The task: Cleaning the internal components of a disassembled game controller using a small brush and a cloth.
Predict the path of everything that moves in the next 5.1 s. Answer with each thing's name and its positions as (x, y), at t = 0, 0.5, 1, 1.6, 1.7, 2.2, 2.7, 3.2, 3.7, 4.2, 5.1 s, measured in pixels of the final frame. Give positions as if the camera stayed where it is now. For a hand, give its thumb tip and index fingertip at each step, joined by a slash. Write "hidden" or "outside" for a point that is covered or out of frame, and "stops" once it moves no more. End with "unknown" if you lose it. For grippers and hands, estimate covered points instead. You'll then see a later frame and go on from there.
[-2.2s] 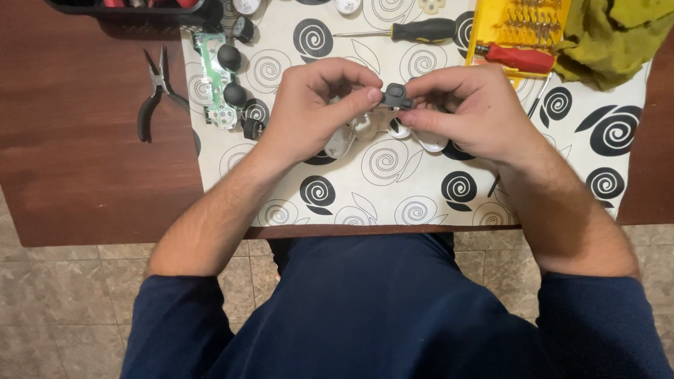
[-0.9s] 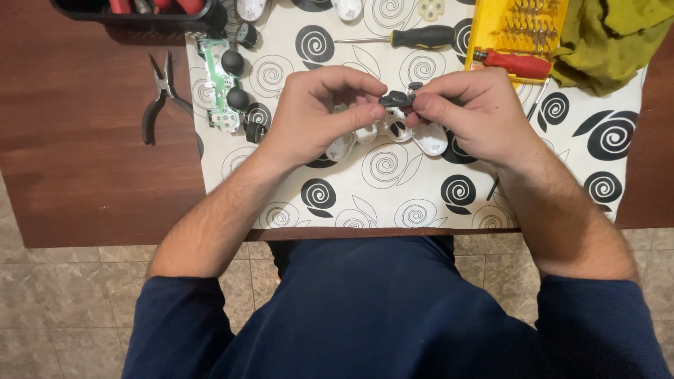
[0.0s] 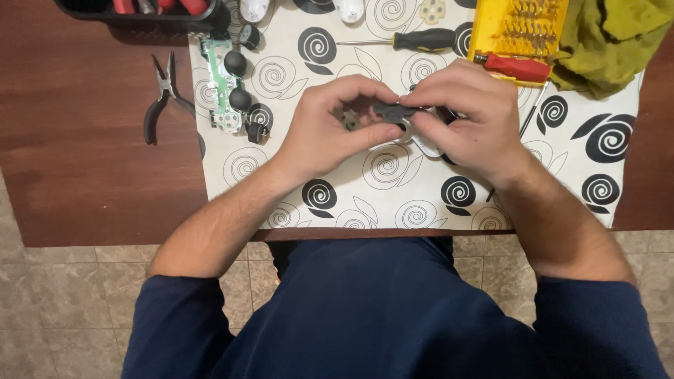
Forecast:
small dark gray plastic controller button piece: (395, 112) (385, 98) (380, 82) (390, 91) (388, 90) (393, 96) (393, 96) (364, 79) (375, 81) (376, 84) (371, 79)
long thin black paintbrush: (523, 128) (523, 128) (523, 128) (523, 128) (523, 128) (519, 138) (556, 149) (542, 117) (508, 45) (518, 49) (482, 64)
left hand: (399, 131)/(396, 100) (393, 110)/(390, 89) (384, 100)/(382, 70) (391, 107)/(391, 81) (390, 105)/(390, 79) (393, 110)/(393, 85) (392, 112)/(390, 83) (368, 97)/(360, 61) (366, 100)/(364, 53) (368, 101)/(368, 53) (362, 91)/(363, 46)
right hand: (412, 103)/(404, 100) (466, 75)/(466, 66) (509, 120)/(539, 149) (452, 128)/(462, 105) (450, 128)/(459, 101) (523, 102)/(538, 116) (535, 110)/(545, 98) (427, 51)/(405, 43) (431, 63)/(404, 59) (427, 67)/(405, 68) (411, 65)/(394, 70)

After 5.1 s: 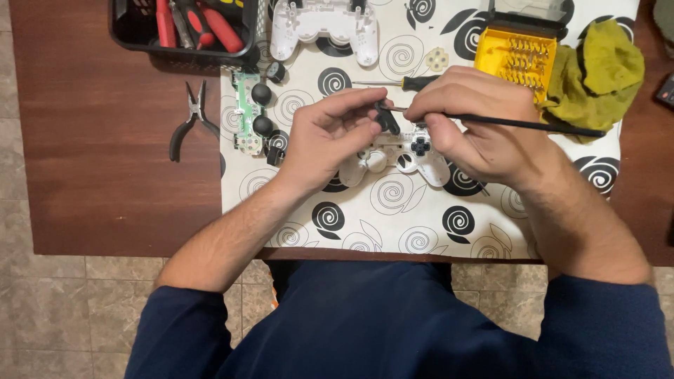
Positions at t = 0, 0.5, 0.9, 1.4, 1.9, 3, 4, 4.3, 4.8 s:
small dark gray plastic controller button piece: (386, 119) (384, 119) (387, 119) (373, 111) (375, 113) (376, 117) (378, 119) (378, 119) (369, 116)
long thin black paintbrush: (495, 121) (475, 123) (485, 110) (492, 100) (487, 114) (487, 120) (491, 117) (492, 117) (478, 130)
left hand: (378, 128)/(382, 92) (377, 118)/(384, 96) (378, 119)/(379, 94) (365, 104)/(362, 88) (367, 105)/(364, 91) (370, 107)/(365, 92) (372, 111)/(368, 95) (372, 110)/(368, 95) (361, 101)/(358, 86)
right hand: (426, 111)/(409, 113) (419, 110)/(403, 114) (427, 108)/(413, 103) (415, 101)/(401, 93) (410, 104)/(399, 102) (408, 106)/(398, 107) (412, 107)/(402, 106) (414, 104)/(404, 106) (406, 113)/(394, 116)

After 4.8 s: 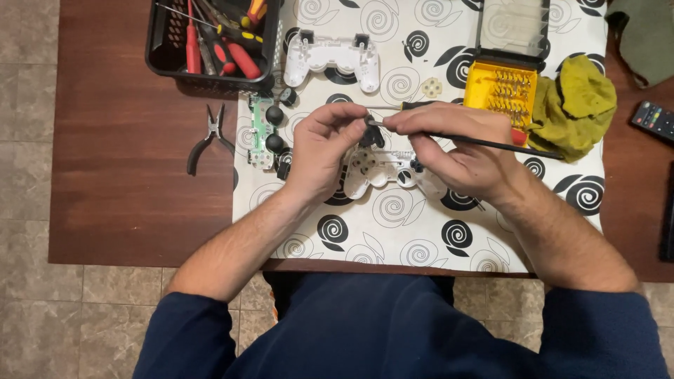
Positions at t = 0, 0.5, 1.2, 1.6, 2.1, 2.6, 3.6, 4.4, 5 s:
small dark gray plastic controller button piece: (372, 134) (372, 132) (378, 119) (385, 124) (381, 122) (380, 121) (382, 121) (374, 110) (375, 117)
long thin black paintbrush: (465, 139) (470, 135) (477, 126) (473, 121) (475, 125) (475, 124) (470, 128) (479, 118) (470, 130)
left hand: (365, 121)/(362, 108) (363, 120)/(361, 106) (366, 125)/(365, 106) (372, 127)/(376, 113) (373, 127)/(372, 113) (372, 126)/(369, 111) (375, 127)/(371, 113) (363, 119)/(366, 103) (371, 128)/(366, 109)
right hand: (404, 127)/(394, 129) (404, 124)/(394, 127) (410, 117)/(402, 116) (407, 117)/(403, 117) (410, 116)/(404, 117) (407, 120)/(399, 120) (406, 119)/(397, 120) (412, 113)/(409, 112) (408, 119)/(400, 118)

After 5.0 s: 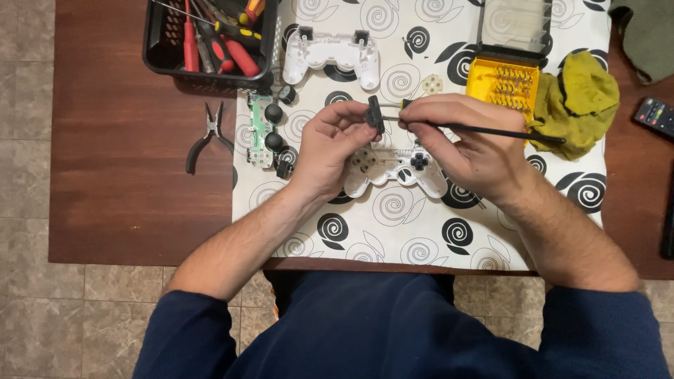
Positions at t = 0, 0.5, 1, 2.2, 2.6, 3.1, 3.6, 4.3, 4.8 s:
small dark gray plastic controller button piece: (375, 115) (374, 116) (373, 115) (382, 122) (384, 121) (386, 128) (384, 127) (372, 126) (374, 125)
long thin black paintbrush: (472, 128) (469, 129) (471, 130) (478, 125) (465, 138) (463, 138) (471, 128) (513, 97) (478, 127)
left hand: (372, 126)/(366, 106) (372, 128)/(365, 109) (370, 127)/(363, 109) (376, 133)/(375, 114) (373, 128)/(377, 115) (377, 132)/(378, 118) (376, 128)/(376, 114) (381, 141)/(366, 117) (381, 139)/(375, 115)
right hand: (409, 117)/(400, 116) (407, 120)/(398, 121) (407, 120)/(400, 123) (409, 117)/(400, 118) (407, 122)/(398, 122) (406, 124)/(395, 124) (407, 120)/(400, 121) (436, 108)/(430, 99) (414, 119)/(408, 115)

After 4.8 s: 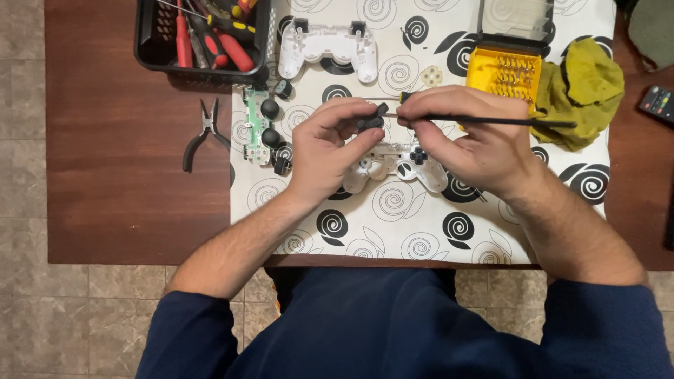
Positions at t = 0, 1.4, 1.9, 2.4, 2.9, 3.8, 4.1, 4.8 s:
small dark gray plastic controller button piece: (372, 119) (382, 115) (381, 114) (384, 113) (388, 119) (382, 108) (387, 119) (385, 118)
long thin black paintbrush: (479, 120) (491, 104) (487, 104) (483, 110) (485, 118) (488, 115) (512, 97) (495, 122)
right hand: (413, 113)/(407, 109) (419, 106)/(420, 100) (416, 110)/(419, 103) (412, 109)/(416, 105) (411, 114)/(416, 106) (418, 108)/(419, 99) (432, 108)/(434, 92) (421, 113)/(418, 105)

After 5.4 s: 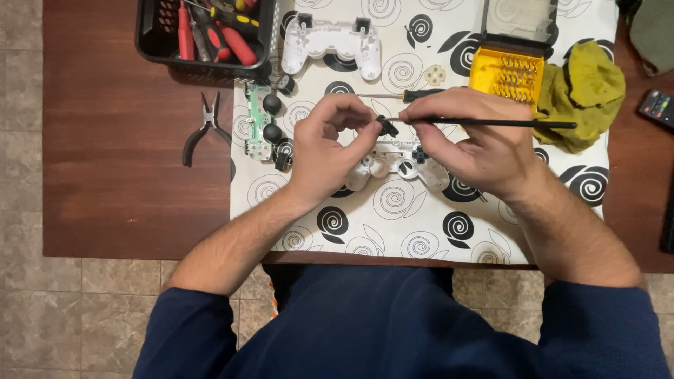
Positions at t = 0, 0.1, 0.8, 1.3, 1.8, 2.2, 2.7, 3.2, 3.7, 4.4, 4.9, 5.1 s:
small dark gray plastic controller button piece: (386, 127) (385, 127) (387, 131) (385, 130) (386, 131) (386, 131) (385, 131) (383, 130) (376, 121) (376, 112) stops
long thin black paintbrush: (480, 122) (487, 117) (472, 132) (482, 124) (485, 123) (474, 127) (471, 123) (473, 118) (472, 117) (483, 121) (495, 119) (478, 122)
right hand: (414, 117)/(410, 111) (416, 116)/(413, 107) (410, 122)/(406, 117) (413, 119)/(409, 115) (416, 118)/(413, 113) (414, 124)/(409, 120) (413, 123)/(408, 117) (416, 114)/(410, 111) (414, 116)/(407, 112) (421, 116)/(410, 110) (430, 111)/(418, 108) (424, 114)/(411, 113)

